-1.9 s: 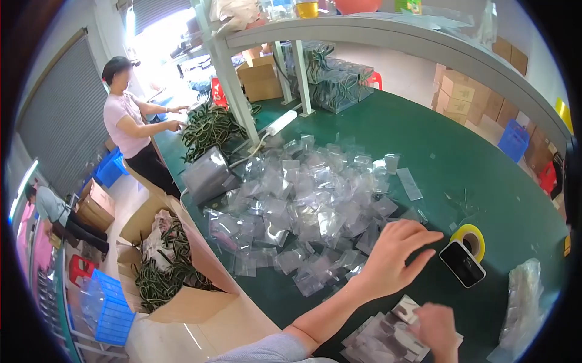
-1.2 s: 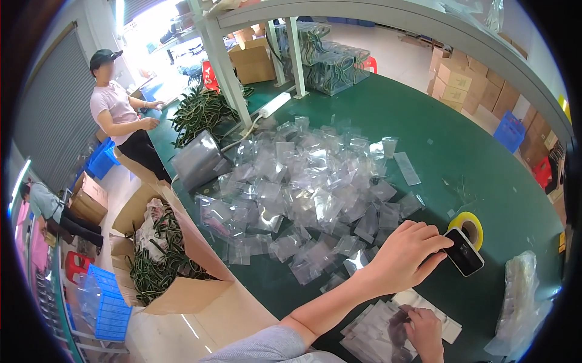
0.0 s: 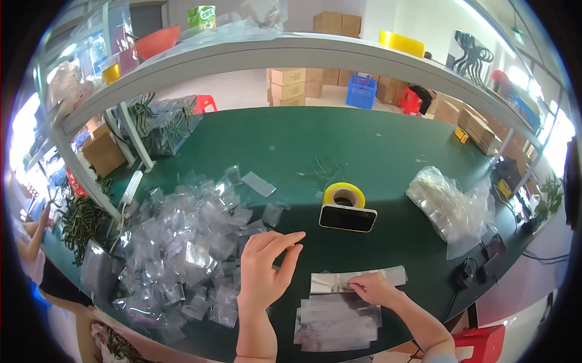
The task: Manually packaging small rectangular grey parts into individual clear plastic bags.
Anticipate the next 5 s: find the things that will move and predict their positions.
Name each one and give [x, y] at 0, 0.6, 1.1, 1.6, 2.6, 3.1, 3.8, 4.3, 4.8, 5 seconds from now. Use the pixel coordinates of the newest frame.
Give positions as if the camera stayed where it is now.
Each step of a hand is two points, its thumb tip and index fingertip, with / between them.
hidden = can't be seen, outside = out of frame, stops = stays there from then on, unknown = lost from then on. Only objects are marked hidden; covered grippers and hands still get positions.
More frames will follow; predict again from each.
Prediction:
clear plastic bag: [344, 282] [362, 250] [301, 190] [303, 212] [296, 221] [302, 232] [308, 227] [307, 220] [308, 228] [311, 235]
left hand: [298, 247]/[301, 235] [309, 249]/[311, 238] [302, 236]/[302, 231] [296, 233]/[293, 230] [296, 238]/[303, 234] [311, 256]/[307, 235] [310, 248]/[308, 230] [312, 248]/[313, 228] [307, 245]/[307, 239] [302, 248]/[307, 243]
right hand: [351, 289]/[350, 286] [356, 247]/[358, 246] [324, 225]/[324, 226] [313, 233]/[317, 228] [320, 239]/[311, 233] [326, 239]/[316, 228] [319, 248]/[318, 230] [316, 252]/[318, 230] [317, 245]/[319, 236] [328, 243]/[326, 242]

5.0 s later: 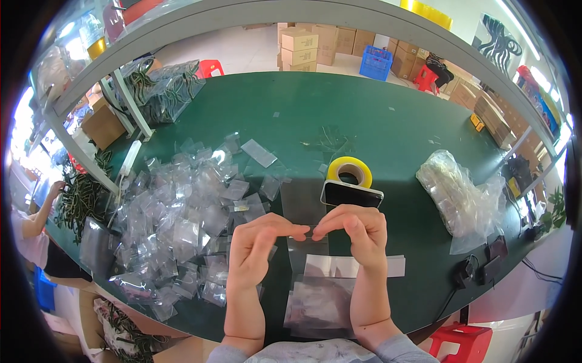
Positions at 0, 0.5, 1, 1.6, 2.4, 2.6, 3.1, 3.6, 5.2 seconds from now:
clear plastic bag: [305, 222] [299, 214] [295, 208] hidden hidden hidden hidden hidden hidden
clear plastic bag: hidden hidden hidden hidden [366, 267] [367, 268] [360, 200] [306, 159] [304, 231]
left hand: [293, 238]/[299, 232] [296, 226]/[297, 215] [294, 220]/[295, 205] [192, 208]/[172, 195] [257, 226]/[254, 208] [266, 226]/[264, 209] [314, 236]/[318, 216] [295, 212]/[294, 210] [292, 245]/[301, 224]
right hand: [324, 232]/[321, 232] [308, 227]/[307, 216] [308, 225]/[309, 208] [311, 227]/[304, 206] [365, 290]/[354, 273] [363, 290]/[355, 274] [370, 233]/[372, 230] [318, 208]/[317, 205] [312, 256]/[310, 230]

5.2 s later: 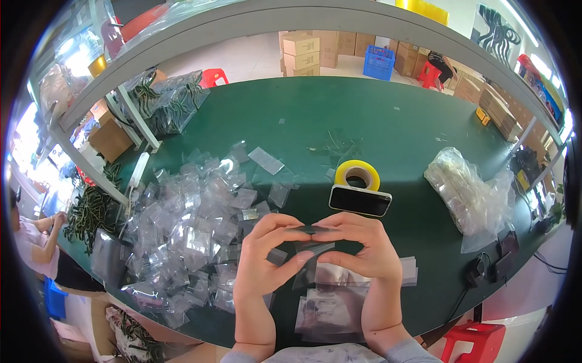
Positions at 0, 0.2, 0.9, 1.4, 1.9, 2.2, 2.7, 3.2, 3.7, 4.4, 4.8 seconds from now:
clear plastic bag: [311, 238] [311, 237] [302, 223] [317, 214] [307, 224] [304, 217] [310, 217] [311, 223] [311, 219] [310, 217] [309, 227]
left hand: [300, 252]/[308, 231] [305, 258]/[308, 235] [310, 244]/[308, 236] [312, 240]/[313, 228] [310, 251]/[310, 225] [308, 246]/[305, 214] [306, 230]/[312, 209] [309, 233]/[306, 223] [313, 240]/[314, 218] [304, 230]/[308, 212] [305, 231]/[310, 222]
right hand: [320, 262]/[317, 237] [322, 257]/[320, 234] [317, 250]/[316, 232] [324, 239]/[327, 226] [333, 243]/[323, 232] [322, 241]/[319, 222] [324, 228]/[324, 217] [325, 230]/[325, 222] [328, 234]/[329, 217] [320, 231]/[323, 216] [324, 231]/[324, 222]

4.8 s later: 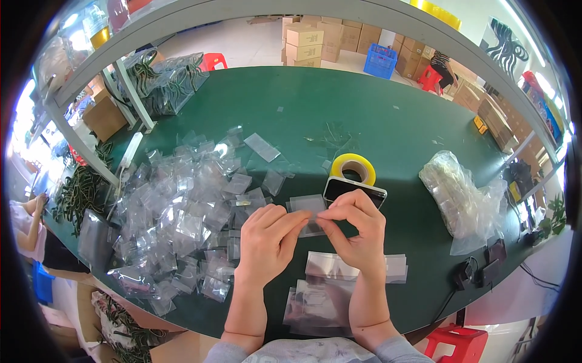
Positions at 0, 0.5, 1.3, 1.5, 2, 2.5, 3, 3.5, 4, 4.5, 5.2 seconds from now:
clear plastic bag: hidden hidden [339, 270] [341, 270] [342, 265] [347, 267] [354, 212] [312, 181] [303, 163] [291, 192] [305, 212]
left hand: [303, 220]/[309, 211] [192, 197]/[174, 176] [292, 224]/[291, 207] [299, 227]/[300, 211] [310, 234]/[312, 217] [311, 237]/[312, 221] [332, 227]/[331, 217] [300, 213]/[298, 213] [300, 208]/[300, 206] [292, 208]/[292, 195] [295, 226]/[307, 211]
right hand: [321, 221]/[323, 212] [321, 228]/[318, 209] [347, 284]/[343, 276] [347, 282]/[345, 274] [352, 278]/[351, 276] [353, 276]/[353, 273] [376, 215]/[375, 216] [330, 207]/[328, 207] [323, 210]/[322, 208] [321, 214]/[317, 206] [324, 242]/[319, 215]

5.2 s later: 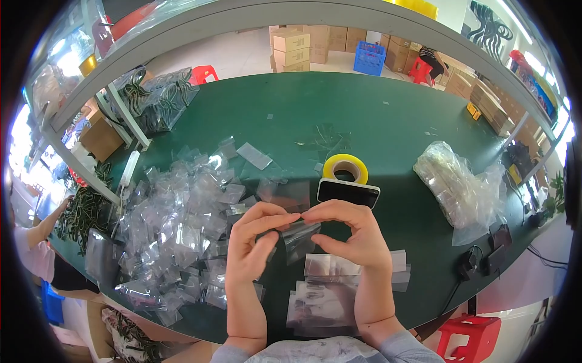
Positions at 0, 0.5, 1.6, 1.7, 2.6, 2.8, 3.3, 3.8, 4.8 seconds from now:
clear plastic bag: [293, 216] [298, 224] [300, 211] [300, 216] [298, 222] [293, 212] [298, 229] hidden hidden
left hand: [285, 231]/[294, 216] [299, 239]/[297, 224] [301, 236]/[302, 222] [301, 237]/[303, 224] [295, 228]/[299, 216] [298, 231]/[298, 215] [291, 227]/[291, 213] [230, 215]/[223, 198] [277, 229]/[277, 216]
right hand: [315, 244]/[306, 219] [313, 240]/[308, 223] [310, 238]/[312, 221] [311, 238]/[313, 225] [311, 229]/[310, 219] [308, 227]/[309, 216] [311, 221]/[311, 209] [338, 277]/[337, 267] [352, 286]/[349, 277]

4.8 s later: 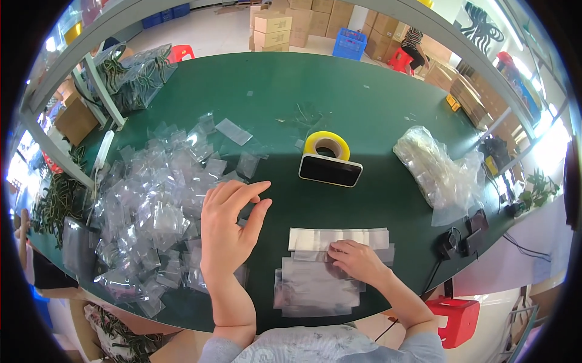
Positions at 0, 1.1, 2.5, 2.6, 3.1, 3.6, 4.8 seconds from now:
clear plastic bag: [344, 253] [322, 168] [290, 199] [287, 187] [294, 201] [288, 187] [289, 186]
left hand: [267, 201]/[267, 186] [315, 214]/[318, 200] [272, 197]/[284, 190] [279, 205]/[285, 192] [292, 218]/[290, 205] [294, 213]/[287, 191] [290, 211]/[290, 194]
right hand: [336, 264]/[333, 255] [335, 182]/[335, 177] [298, 211]/[294, 185] [299, 217]/[297, 187] [305, 218]/[306, 204] [303, 210]/[305, 191] [302, 208]/[302, 193]

